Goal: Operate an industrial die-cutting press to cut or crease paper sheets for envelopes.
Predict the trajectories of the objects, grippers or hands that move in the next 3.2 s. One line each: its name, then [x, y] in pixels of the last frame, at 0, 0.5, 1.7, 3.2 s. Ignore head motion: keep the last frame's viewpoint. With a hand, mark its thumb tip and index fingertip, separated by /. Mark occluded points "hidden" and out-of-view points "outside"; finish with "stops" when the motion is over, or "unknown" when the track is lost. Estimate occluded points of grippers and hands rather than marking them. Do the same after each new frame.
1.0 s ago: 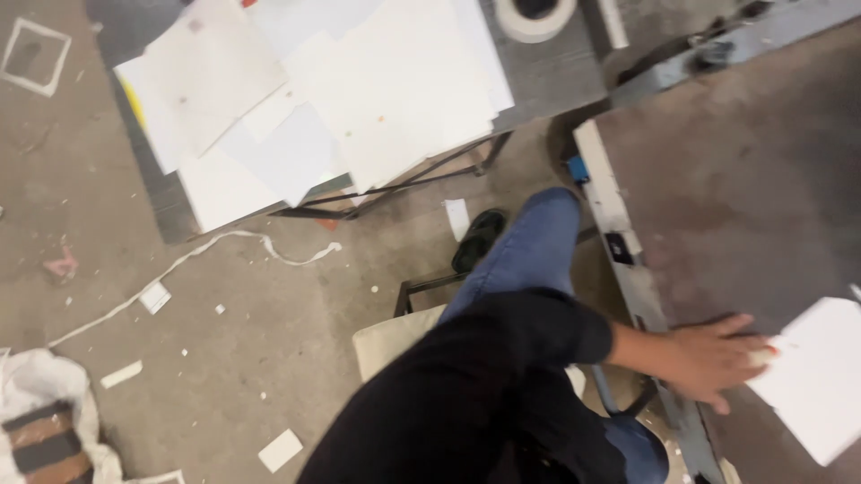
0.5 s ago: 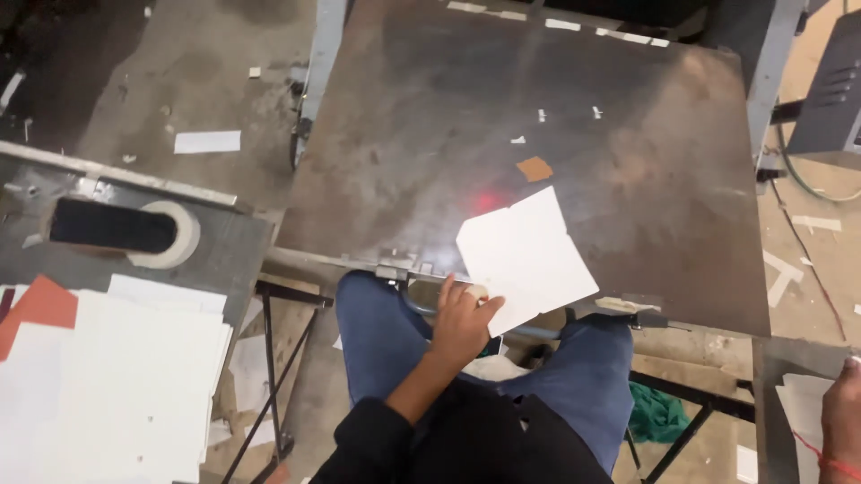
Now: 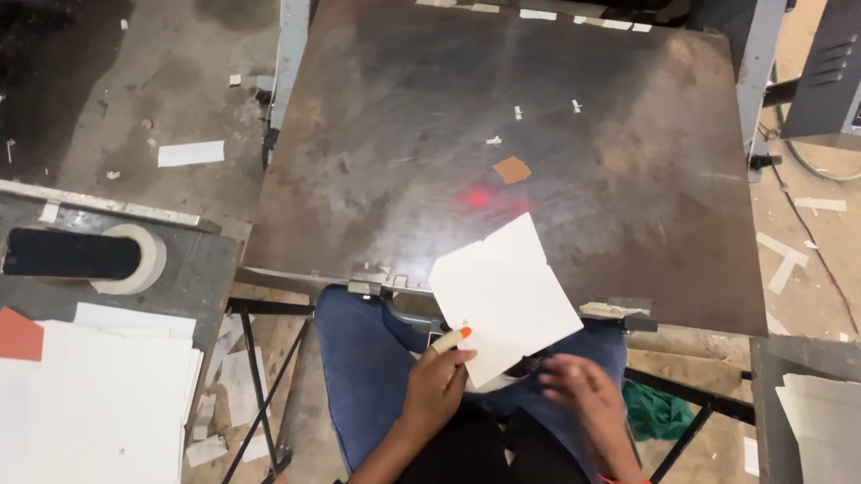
white die-cut envelope sheet: [504, 300] [505, 320] [494, 309] [542, 288]
left hand: [462, 364]/[470, 351] [449, 380]/[459, 364] [441, 327]/[445, 319] [452, 320]/[464, 313]
right hand: [574, 367]/[556, 360] [536, 349]/[527, 345] [519, 352]/[515, 349] [556, 344]/[554, 337]

